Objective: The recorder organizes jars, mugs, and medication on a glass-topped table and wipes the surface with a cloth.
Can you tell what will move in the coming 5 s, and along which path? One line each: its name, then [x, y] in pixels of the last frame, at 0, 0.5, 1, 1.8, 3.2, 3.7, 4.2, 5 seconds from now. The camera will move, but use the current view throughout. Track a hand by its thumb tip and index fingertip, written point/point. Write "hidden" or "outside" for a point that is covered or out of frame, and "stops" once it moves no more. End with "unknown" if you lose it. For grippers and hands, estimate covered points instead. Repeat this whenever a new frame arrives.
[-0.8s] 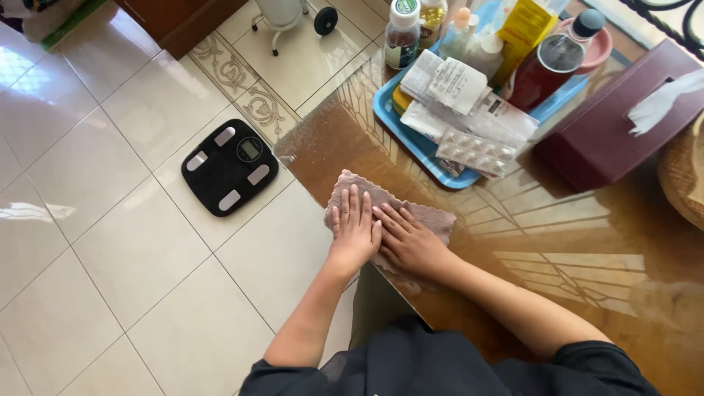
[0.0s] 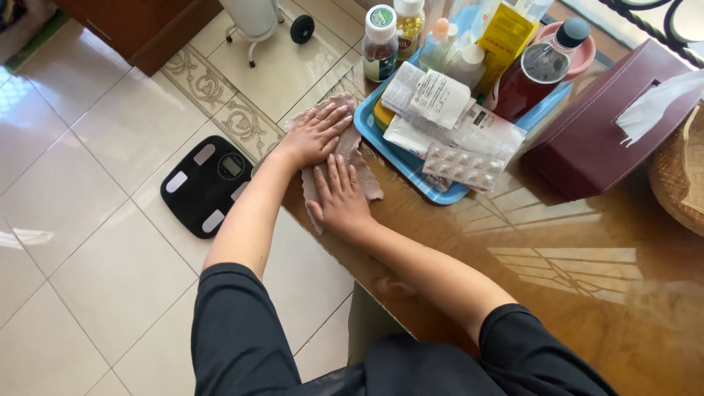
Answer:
pinkish-brown cleaning cloth: [333, 163] [341, 130] [341, 128] [322, 152] [527, 320] [523, 215] [501, 256] [491, 317]
bunch of medicine blister packs, packets and papers: [452, 125] [452, 125] [452, 125] [452, 125] [452, 125] [452, 125] [452, 125] [458, 105]
left hand: [335, 139]/[349, 116] [351, 102]/[364, 80] [342, 108]/[353, 83] [321, 135]/[315, 107] [516, 296]/[520, 257] [525, 197]/[521, 159] [497, 249]/[493, 208] [433, 157]/[420, 141]
right hand: [310, 202]/[320, 166] [308, 159]/[324, 125] [319, 167]/[324, 133] [327, 189]/[321, 159] [514, 359]/[536, 313] [498, 250]/[535, 207] [491, 290]/[514, 247] [487, 182]/[500, 144]

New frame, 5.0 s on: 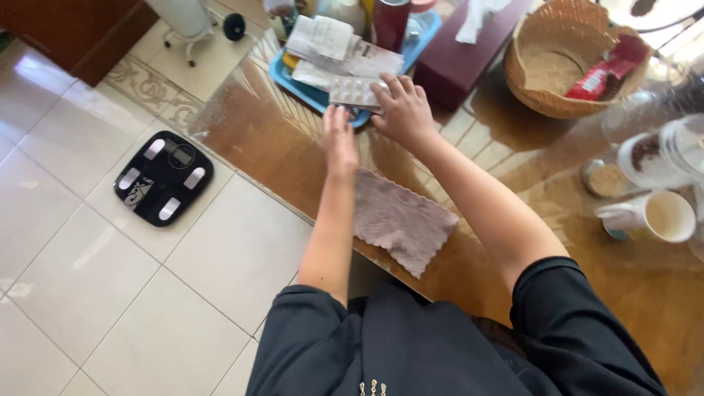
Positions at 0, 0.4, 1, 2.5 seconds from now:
bunch of medicine blister packs, packets and papers: [344, 64] [343, 65] [351, 76] [393, 161]
left hand: [338, 109]/[332, 102] [332, 98]/[330, 96] [339, 91]/[336, 92] [364, 179]/[364, 180]
right hand: [376, 118]/[375, 85] [373, 95]/[373, 82] [384, 74]/[386, 70] [429, 215]/[428, 207]

